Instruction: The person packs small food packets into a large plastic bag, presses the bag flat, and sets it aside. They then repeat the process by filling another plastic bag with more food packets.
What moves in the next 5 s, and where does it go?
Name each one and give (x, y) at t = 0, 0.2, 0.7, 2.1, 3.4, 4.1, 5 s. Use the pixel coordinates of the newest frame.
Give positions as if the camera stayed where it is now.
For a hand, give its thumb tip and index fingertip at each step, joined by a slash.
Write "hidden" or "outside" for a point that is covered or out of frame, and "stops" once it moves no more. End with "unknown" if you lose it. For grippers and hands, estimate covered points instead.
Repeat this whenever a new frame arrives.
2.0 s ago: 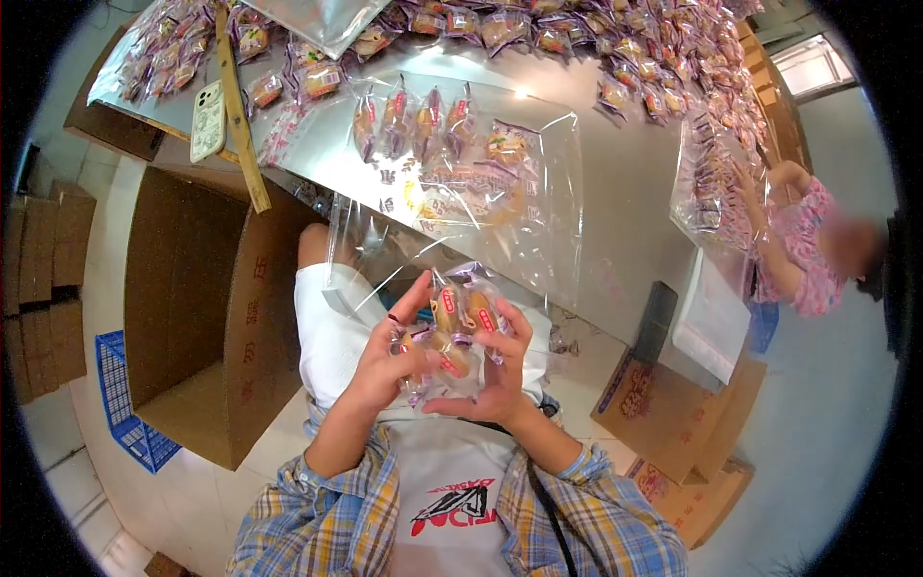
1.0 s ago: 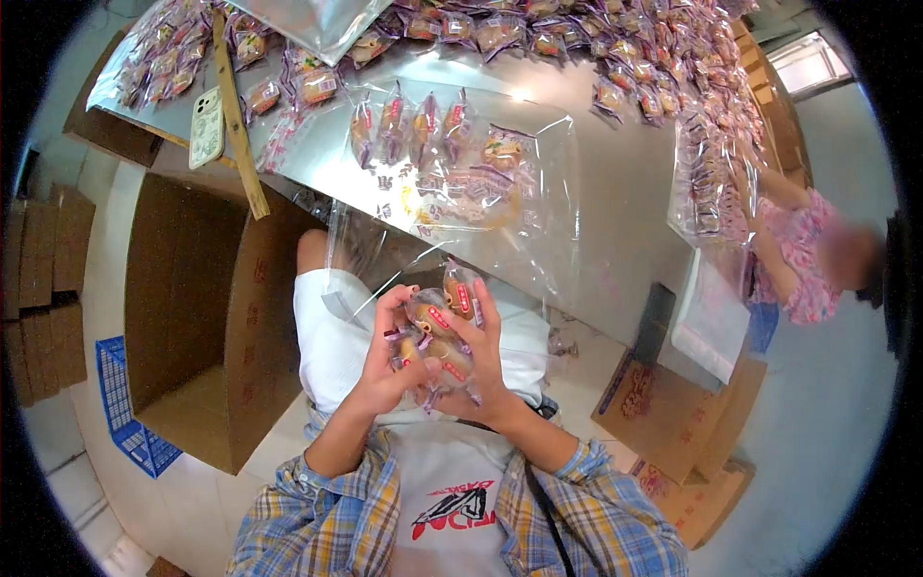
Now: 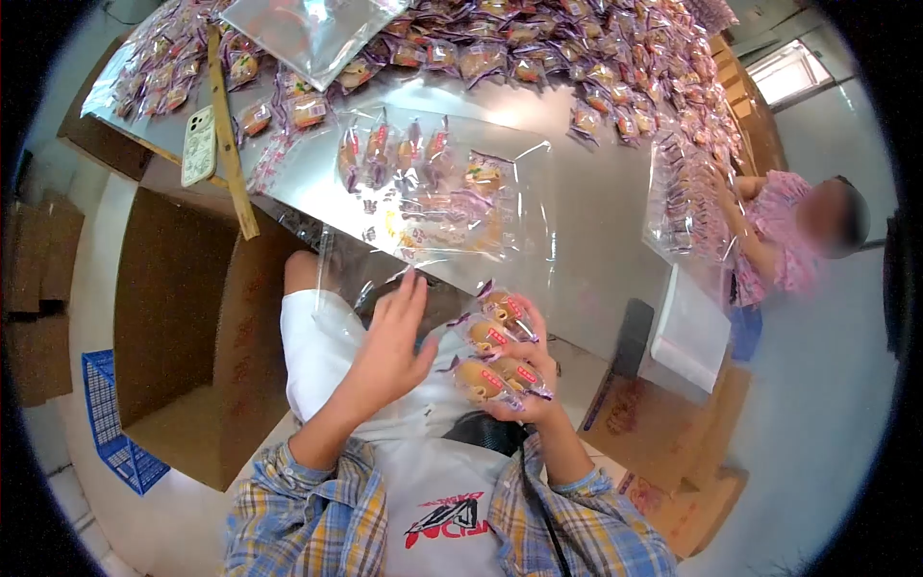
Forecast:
bunch of wrapped snack cakes: (498, 351) (490, 373) (428, 357) (494, 310) (483, 175) (469, 179) (469, 179)
large clear printed plastic bag: (437, 231) (435, 233) (432, 237) (432, 237) (425, 213) (419, 224) (421, 215)
row of wrapped snack cakes: (394, 154) (394, 154) (394, 154) (394, 154) (366, 161) (353, 172) (360, 168)
left hand: (430, 330)/(425, 281) (393, 311)/(377, 307) (377, 257)/(404, 243) (459, 219)/(480, 191) (418, 184)/(422, 158) (407, 180)/(405, 158) (430, 205)/(435, 156)
right hand: (481, 404)/(492, 350) (469, 423)/(473, 378) (424, 410)/(412, 364) (459, 347)/(504, 299) (467, 179)/(495, 166) (439, 189)/(475, 164) (439, 196)/(479, 155)

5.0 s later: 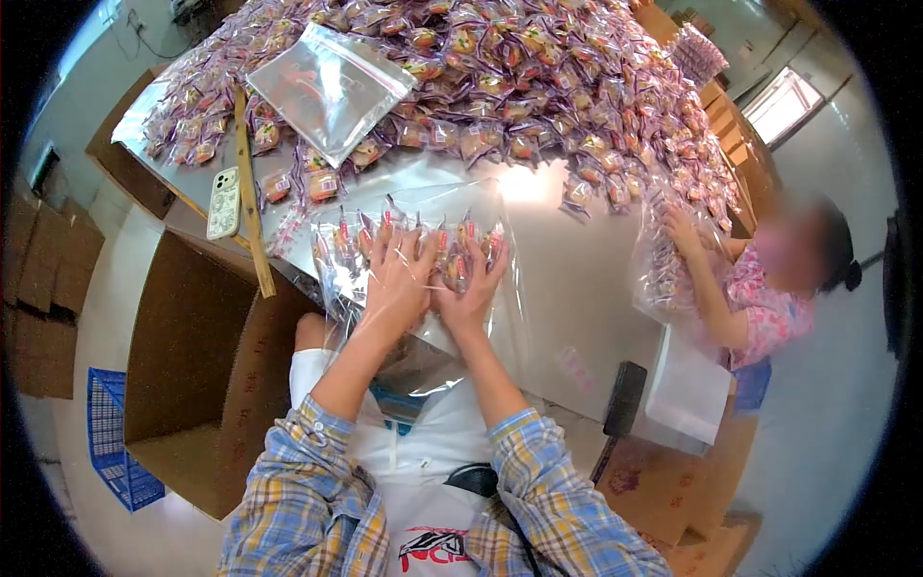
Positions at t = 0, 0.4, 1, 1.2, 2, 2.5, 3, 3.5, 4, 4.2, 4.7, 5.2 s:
bunch of wrapped snack cakes: (461, 257) (463, 252) (457, 247) (458, 244) (450, 238) (435, 227) (429, 226) (428, 229) (418, 226) (421, 226) (422, 215) (425, 212)
large clear printed plastic bag: (418, 288) (418, 286) (414, 288) (413, 287) (412, 287) (412, 285) (411, 286) (406, 288) (398, 290) (396, 289) (389, 287) (389, 281)
row of wrapped snack cakes: (366, 244) (365, 240) (362, 243) (360, 243) (350, 252) (337, 251) (335, 253) (331, 256) (317, 258) (320, 250) (321, 242) (319, 234)
left hand: (427, 280)/(432, 236) (437, 286)/(437, 233) (434, 259)/(443, 220) (430, 259)/(443, 222) (443, 267)/(441, 220) (421, 258)/(434, 218) (430, 258)/(425, 221) (425, 262)/(430, 231) (411, 249)/(410, 224) (415, 248)/(406, 223) (406, 246)/(402, 210) (414, 232)/(432, 194)
right hand: (436, 272)/(470, 234) (445, 286)/(470, 236) (449, 269)/(471, 235) (452, 267)/(476, 232) (468, 253)/(463, 211) (449, 214)/(449, 184) (449, 221)/(445, 196) (450, 228)/(441, 200) (441, 241)/(438, 214) (438, 251)/(438, 218) (450, 252)/(450, 224) (440, 244)/(442, 223)

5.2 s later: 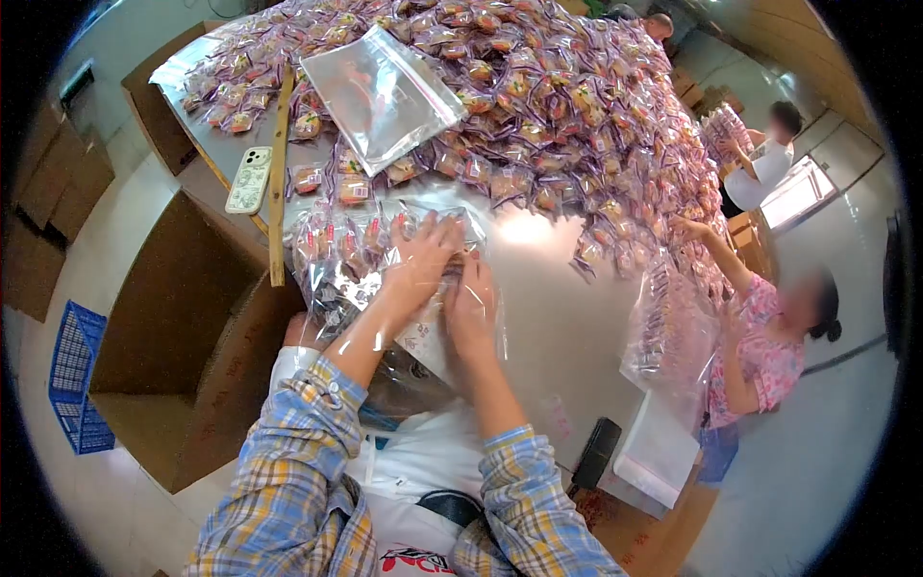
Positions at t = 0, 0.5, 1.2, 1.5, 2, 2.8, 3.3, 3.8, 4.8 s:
bunch of wrapped snack cakes: (450, 242) (442, 240) (436, 233) (430, 237) (433, 240) (440, 242) (446, 246) stops
left hand: (435, 259)/(460, 227) (428, 255)/(443, 237) (419, 258)/(402, 214) (391, 265)/(387, 215) (396, 298)/(390, 242) (397, 268)/(392, 237) (403, 268)/(388, 246) (388, 259)/(391, 237) (369, 250)/(372, 214)
right hand: (458, 276)/(464, 257) (463, 271)/(462, 253) (417, 273)/(420, 229) (413, 253)/(412, 220) (410, 261)/(402, 217) (414, 267)/(407, 232) (409, 279)/(408, 240) (416, 261)/(432, 238) (406, 255)/(422, 225)

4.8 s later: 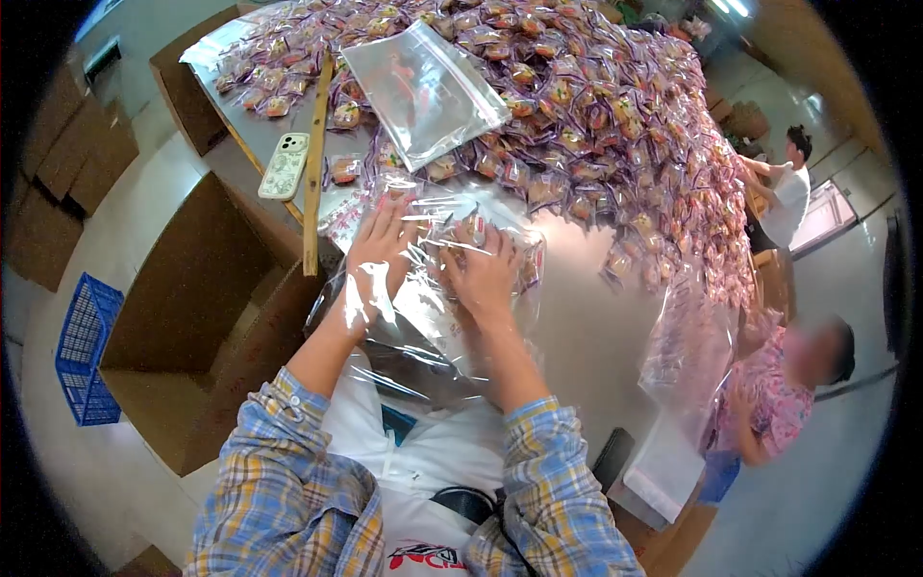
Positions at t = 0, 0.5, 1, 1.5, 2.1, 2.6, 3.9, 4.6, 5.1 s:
bunch of wrapped snack cakes: (492, 250) (498, 245) (500, 245) (495, 243) (495, 244) (503, 237) (514, 246) (513, 249) (504, 242)
large clear printed plastic bag: (428, 299) (435, 289) (444, 284) (439, 285) (440, 286) (441, 284) (454, 291) stops
row of wrapped snack cakes: (397, 221) (406, 211) (416, 212) (414, 214) (411, 219) (407, 208) (427, 210) stops
left hand: (408, 246)/(414, 210) (416, 238)/(419, 212) (422, 284)/(434, 274) (412, 270)/(399, 233) (402, 265)/(391, 224) (389, 256)/(388, 223) (462, 272)/(452, 239) (488, 267)/(503, 229) (477, 257)/(476, 221)
right hand: (445, 255)/(462, 225) (452, 251)/(466, 224) (432, 248)/(431, 208) (404, 234)/(404, 202) (446, 278)/(455, 249) (481, 273)/(503, 243) (469, 301)/(499, 261) (495, 292)/(516, 274) (497, 284)/(509, 271)

